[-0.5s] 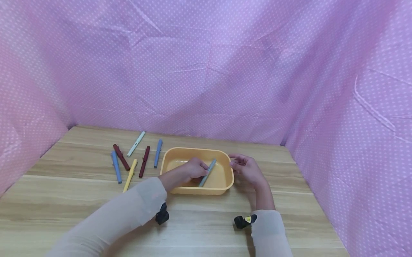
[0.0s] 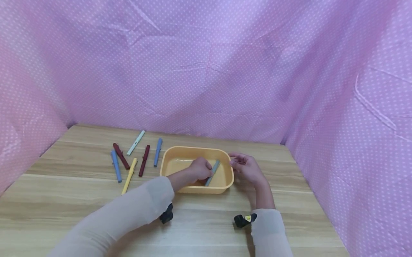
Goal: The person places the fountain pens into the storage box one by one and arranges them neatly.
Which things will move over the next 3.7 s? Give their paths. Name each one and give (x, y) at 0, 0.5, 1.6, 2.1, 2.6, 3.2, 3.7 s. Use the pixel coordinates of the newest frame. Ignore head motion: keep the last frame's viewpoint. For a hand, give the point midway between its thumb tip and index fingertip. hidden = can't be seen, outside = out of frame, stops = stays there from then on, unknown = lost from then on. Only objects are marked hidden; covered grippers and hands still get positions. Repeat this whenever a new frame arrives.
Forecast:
left hand: (211, 175) (213, 176) (217, 180) (218, 177) (209, 172) (198, 158) (183, 143)

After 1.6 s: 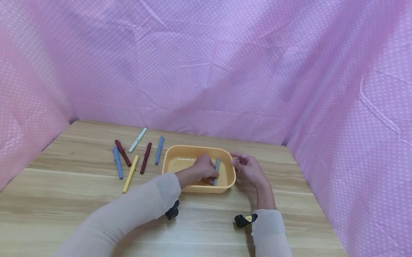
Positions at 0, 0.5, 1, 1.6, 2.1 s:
left hand: (216, 177) (216, 174) (209, 168) (198, 154) (184, 137)

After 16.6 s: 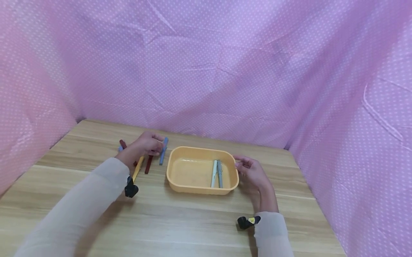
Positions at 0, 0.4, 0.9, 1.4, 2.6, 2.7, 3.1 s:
blue fountain pen: (164, 151) (164, 151) (164, 151) (163, 149) (166, 134) (168, 134) (177, 137)
left hand: (160, 144) (160, 147) (162, 149) (161, 145) (166, 131) (168, 131) (176, 134)

